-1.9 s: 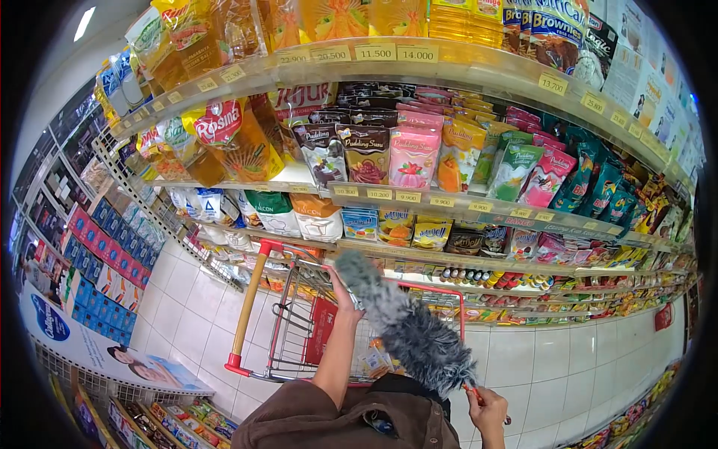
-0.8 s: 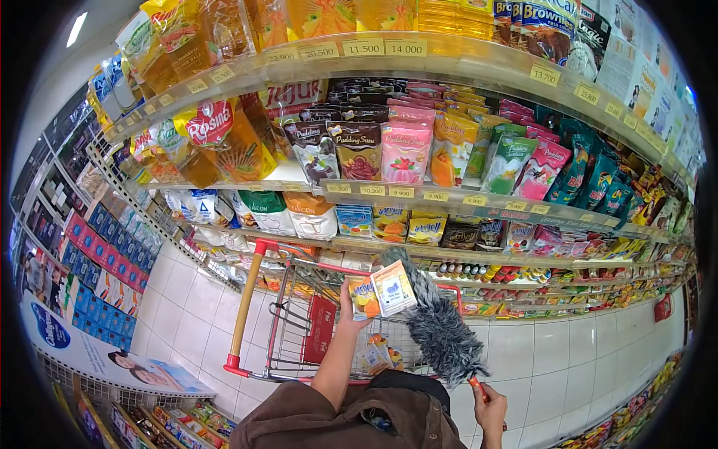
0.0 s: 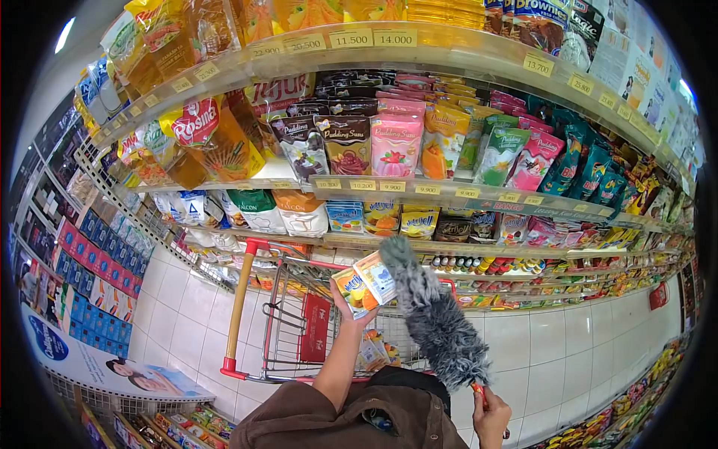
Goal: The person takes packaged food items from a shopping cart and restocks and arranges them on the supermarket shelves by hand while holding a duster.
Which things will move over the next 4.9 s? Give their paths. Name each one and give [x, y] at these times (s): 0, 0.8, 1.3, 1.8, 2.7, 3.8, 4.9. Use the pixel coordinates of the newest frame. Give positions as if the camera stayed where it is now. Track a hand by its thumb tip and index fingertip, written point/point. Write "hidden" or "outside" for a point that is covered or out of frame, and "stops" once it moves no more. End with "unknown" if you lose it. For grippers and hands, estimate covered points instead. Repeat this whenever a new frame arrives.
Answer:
gray fluffy duster: [435, 320] [464, 316] [451, 321] [449, 313] [427, 312] [437, 320] [446, 323]
bunch of orange Nutrijell packets: [366, 285] [357, 247] [380, 218] [369, 241] [354, 274] [362, 278] [366, 211]
left hand: [329, 278]/[364, 266] [328, 250]/[346, 234] [367, 206]/[360, 213] [346, 236]/[361, 224] [332, 259]/[355, 255] [333, 264]/[358, 263] [368, 211]/[361, 194]
right hand: [478, 396]/[484, 393] [489, 394]/[492, 390] [476, 398]/[481, 394] [477, 390]/[479, 388] [478, 377]/[482, 375] [483, 389]/[487, 385] [470, 394]/[472, 393]

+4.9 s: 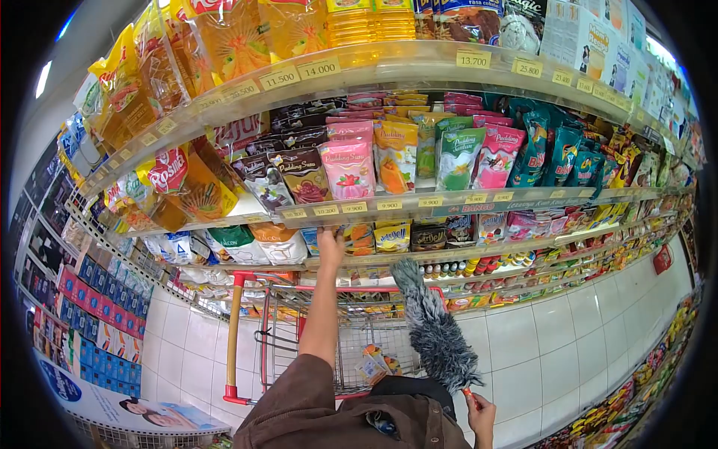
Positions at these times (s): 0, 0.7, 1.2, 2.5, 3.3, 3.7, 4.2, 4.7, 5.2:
gray fluffy duster: [435, 330] [432, 339] [432, 349] [498, 370] [471, 429] [473, 416] [474, 415] [473, 413] [482, 402]
bunch of orange Nutrijell packets: [339, 232] [363, 237] [365, 237] [357, 234] stops
bunch of orange Nutrijell packets: [374, 363] [374, 363] [374, 363] [374, 363] [380, 361] [378, 366] [383, 356] [380, 357] [388, 360]
left hand: [340, 233]/[332, 217] [359, 233]/[361, 214] [355, 229]/[365, 215] [384, 323]/[383, 316] [390, 364]/[367, 358] [368, 357]/[374, 357] [379, 353]/[379, 348] [381, 355]/[372, 348] [386, 350]/[382, 350]
right hand: [469, 398]/[472, 396] [459, 407]/[463, 406] [452, 417]/[456, 416] [480, 430]/[475, 430] outside outside outside outside [476, 448]/outside

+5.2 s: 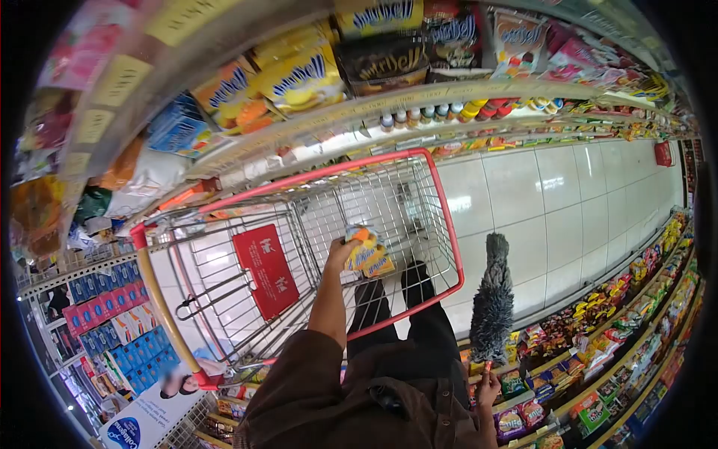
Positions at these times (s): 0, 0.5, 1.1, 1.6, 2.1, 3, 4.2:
gray fluffy duster: [492, 303] [506, 273] [407, 291] [409, 285] [406, 277] [451, 272] [420, 260]
bunch of orange Nutrijell packets: [367, 254] [337, 253] [275, 243] [268, 248] [282, 240] [279, 235] [256, 194]
left hand: [360, 242]/[357, 239] [304, 254]/[337, 223] [214, 226]/[271, 193] [209, 237]/[261, 215] [255, 220]/[276, 215] [232, 252]/[257, 208] [218, 185]/[249, 156]
right hand: [487, 370]/[482, 377] [493, 371]/[490, 369] [482, 392]/[495, 382] [488, 387]/[498, 377] [480, 380]/[487, 369] [507, 396]/[513, 386] [477, 379]/[487, 369]

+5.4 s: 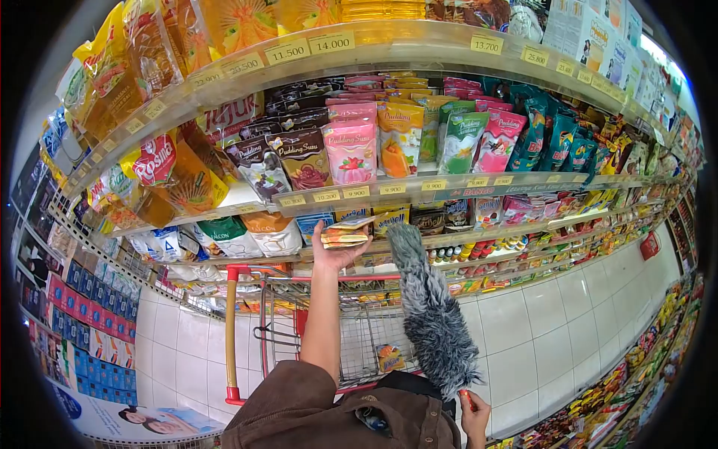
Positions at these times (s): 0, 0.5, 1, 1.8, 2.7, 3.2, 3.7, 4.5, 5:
gray fluffy duster: [435, 314] [428, 311] [407, 297] [401, 284] [428, 296] [395, 315] [393, 322] [433, 299] [411, 319]
bunch of orange Nutrijell packets: [346, 235] [333, 239] [332, 240] [337, 241] [354, 242] [334, 279] [327, 283] [352, 278] [342, 278]
left hand: [323, 222]/[355, 222] [312, 227]/[348, 222] [306, 230]/[331, 222] [347, 244]/[337, 235] [359, 259]/[347, 229] [311, 254]/[341, 246] [313, 263]/[339, 251] [341, 268]/[349, 265] [329, 267]/[350, 258]
right hand: [463, 395]/[463, 392] [458, 390]/[457, 386] [447, 373]/[449, 369] [442, 357]/[447, 354] [456, 378]/[457, 373] [454, 383]/[459, 378] [460, 383]/[466, 377] [475, 379]/[478, 375] [471, 387]/[477, 382]

